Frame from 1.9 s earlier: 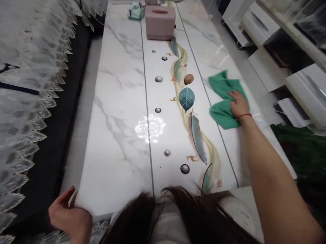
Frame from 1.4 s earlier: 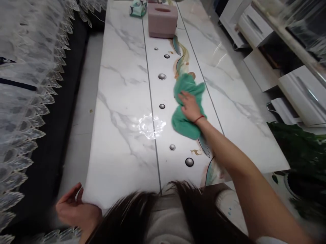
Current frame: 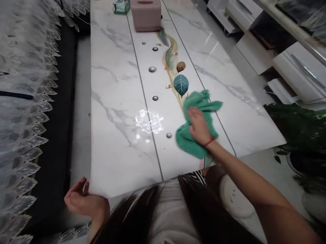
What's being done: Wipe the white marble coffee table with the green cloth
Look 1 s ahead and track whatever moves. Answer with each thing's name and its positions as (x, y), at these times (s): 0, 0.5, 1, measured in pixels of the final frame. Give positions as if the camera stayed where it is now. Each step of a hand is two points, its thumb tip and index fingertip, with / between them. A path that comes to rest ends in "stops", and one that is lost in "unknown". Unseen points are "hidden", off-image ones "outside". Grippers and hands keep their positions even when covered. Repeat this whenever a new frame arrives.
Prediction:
green cloth: (197, 124) (112, 178) (246, 119)
left hand: (78, 192)/(78, 187) (62, 204)/(66, 193) (64, 198)/(68, 191)
right hand: (189, 125)/(184, 111) (106, 187)/(92, 190) (247, 127)/(238, 113)

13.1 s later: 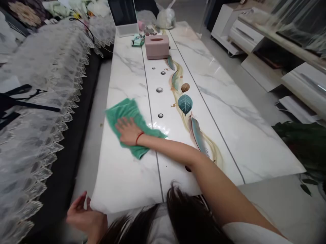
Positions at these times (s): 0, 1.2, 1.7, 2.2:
green cloth: (130, 127) (165, 142) (137, 169) (279, 156)
left hand: (83, 202)/(81, 199) (73, 209)/(82, 198) (69, 207)/(77, 198) unknown
right hand: (123, 137)/(118, 126) (151, 150)/(152, 134) (141, 182)/(129, 173) (270, 143)/(279, 138)

